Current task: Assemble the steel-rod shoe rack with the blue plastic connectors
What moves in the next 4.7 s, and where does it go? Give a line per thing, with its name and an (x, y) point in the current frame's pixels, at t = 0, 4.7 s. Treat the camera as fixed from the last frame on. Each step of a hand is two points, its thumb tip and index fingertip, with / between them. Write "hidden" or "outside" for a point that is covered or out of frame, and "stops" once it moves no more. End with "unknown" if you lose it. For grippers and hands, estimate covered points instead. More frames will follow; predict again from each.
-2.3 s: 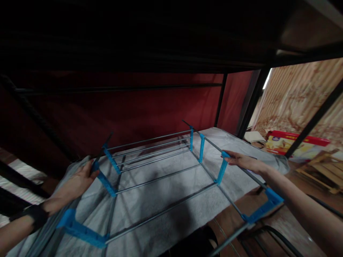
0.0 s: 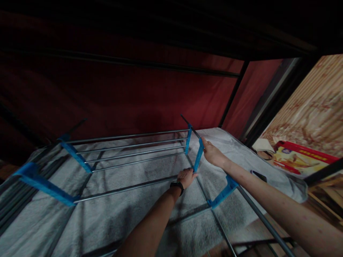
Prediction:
steel-rod shoe rack with blue connectors: (142, 185) (120, 216)
right hand: (204, 151)/(200, 138) (206, 152)/(204, 148)

